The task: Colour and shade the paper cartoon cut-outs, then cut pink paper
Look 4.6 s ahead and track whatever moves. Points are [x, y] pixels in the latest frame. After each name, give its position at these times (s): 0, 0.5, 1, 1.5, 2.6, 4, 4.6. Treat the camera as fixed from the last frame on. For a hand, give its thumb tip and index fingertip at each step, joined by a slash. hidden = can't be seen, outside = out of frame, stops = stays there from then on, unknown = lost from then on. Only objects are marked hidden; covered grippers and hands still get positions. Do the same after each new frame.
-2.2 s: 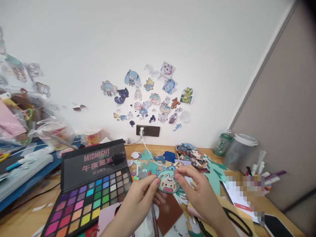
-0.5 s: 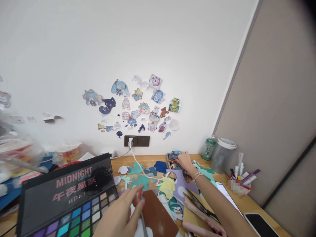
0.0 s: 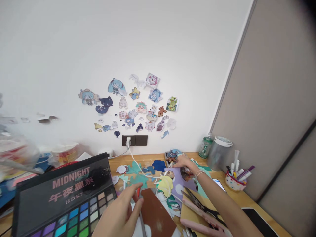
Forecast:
left hand: [140, 198]/[142, 187] [143, 199]/[147, 191] [142, 200]/[147, 194] [143, 201]/[148, 196] [154, 198]/[151, 195] [132, 188]/[135, 190] [143, 190]/[141, 186]
right hand: [175, 160]/[176, 158] [178, 151]/[180, 157] [171, 164]/[173, 162] [174, 151]/[173, 150] [168, 183]/[162, 174] [167, 184]/[162, 175] [164, 183]/[161, 175]

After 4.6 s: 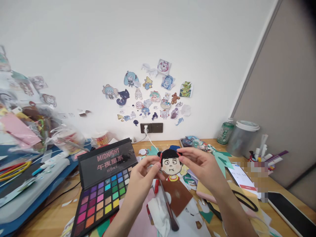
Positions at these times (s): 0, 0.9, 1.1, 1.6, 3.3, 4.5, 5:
black-haired girl face cut-out: [171, 164] [166, 162] [166, 161] [165, 160] [190, 150] stops
pink hair straightener: [206, 196] [206, 196] [206, 196] [206, 196] [218, 193] [220, 184] [213, 185]
left hand: [162, 161]/[160, 159] [156, 159]/[155, 158] [156, 159]/[154, 158] [155, 158]/[154, 157] [159, 169]/[160, 171] [149, 166]/[153, 168] [163, 212]/[165, 204]
right hand: [180, 157]/[177, 151] [179, 156]/[178, 159] [180, 155]/[179, 159] [175, 160]/[172, 159] [223, 198]/[224, 197] [225, 194]/[227, 188] [218, 194]/[220, 192]

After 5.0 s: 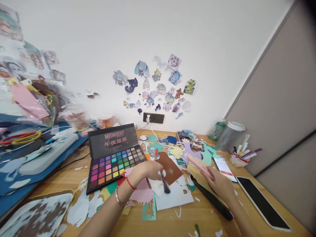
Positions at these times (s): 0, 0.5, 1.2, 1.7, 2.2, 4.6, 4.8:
pink hair straightener: [200, 167] [194, 174] [194, 175] [194, 175] [194, 175] [194, 167] [201, 151]
left hand: [161, 179]/[162, 174] [162, 180]/[161, 177] [162, 178]/[162, 176] [162, 179]/[162, 176] [163, 179]/[162, 177] [162, 141]/[165, 142] [164, 140]/[166, 142]
right hand: [203, 172]/[204, 172] [189, 165]/[194, 168] [185, 142]/[186, 140] [186, 146]/[189, 150] [192, 158]/[191, 159] [204, 172]/[201, 170] [205, 157]/[202, 151]

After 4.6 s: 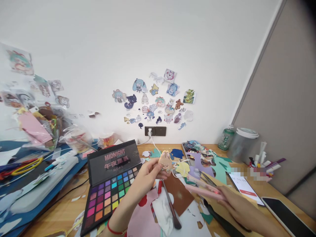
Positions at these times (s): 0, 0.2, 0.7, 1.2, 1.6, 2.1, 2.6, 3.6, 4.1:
pink hair straightener: [206, 188] [212, 170] [191, 167] [187, 167] [185, 177] [185, 185] [184, 186] [184, 181] [184, 200]
beige bunny cut-out: [165, 165] [167, 164] [176, 164] [174, 164] [175, 176] [174, 187] [174, 188] [153, 157] [160, 162]
left hand: [164, 163]/[167, 162] [166, 163]/[169, 164] [166, 168]/[173, 168] [164, 168]/[169, 163] [161, 181]/[161, 156] [163, 193]/[163, 172] [162, 192]/[162, 177] [156, 160]/[153, 167] [162, 165]/[162, 166]
right hand: [220, 197]/[215, 194] [218, 179]/[213, 169] [200, 175]/[197, 165] [197, 173]/[197, 162] [200, 177]/[198, 167] [203, 182]/[198, 170] [203, 182]/[197, 170] [193, 184]/[195, 184] [196, 201]/[190, 192]

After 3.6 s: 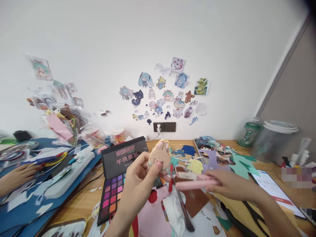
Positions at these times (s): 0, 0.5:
pink hair straightener: [197, 182] [197, 201]
beige bunny cut-out: [160, 157] [168, 162]
left hand: [162, 160]/[160, 168] [170, 166]/[171, 167]
right hand: [208, 186]/[210, 186] [211, 205]/[204, 193]

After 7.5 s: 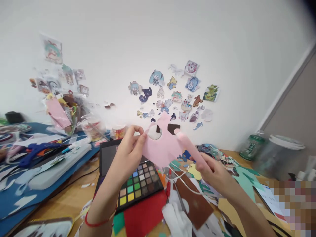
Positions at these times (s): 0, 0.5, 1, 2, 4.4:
pink hair straightener: [193, 151] [177, 162] [178, 168] [193, 162] [180, 211]
pink paper sheet with holes: [162, 144] [146, 169] [159, 166] [174, 171] hidden
left hand: [148, 135]/[145, 138] [141, 144]/[139, 148] [153, 150]/[154, 144] [171, 157]/[175, 149] unknown
right hand: [194, 160]/[189, 161] [178, 166]/[176, 176] [177, 171]/[177, 171] [196, 171]/[197, 167] [200, 212]/[190, 203]

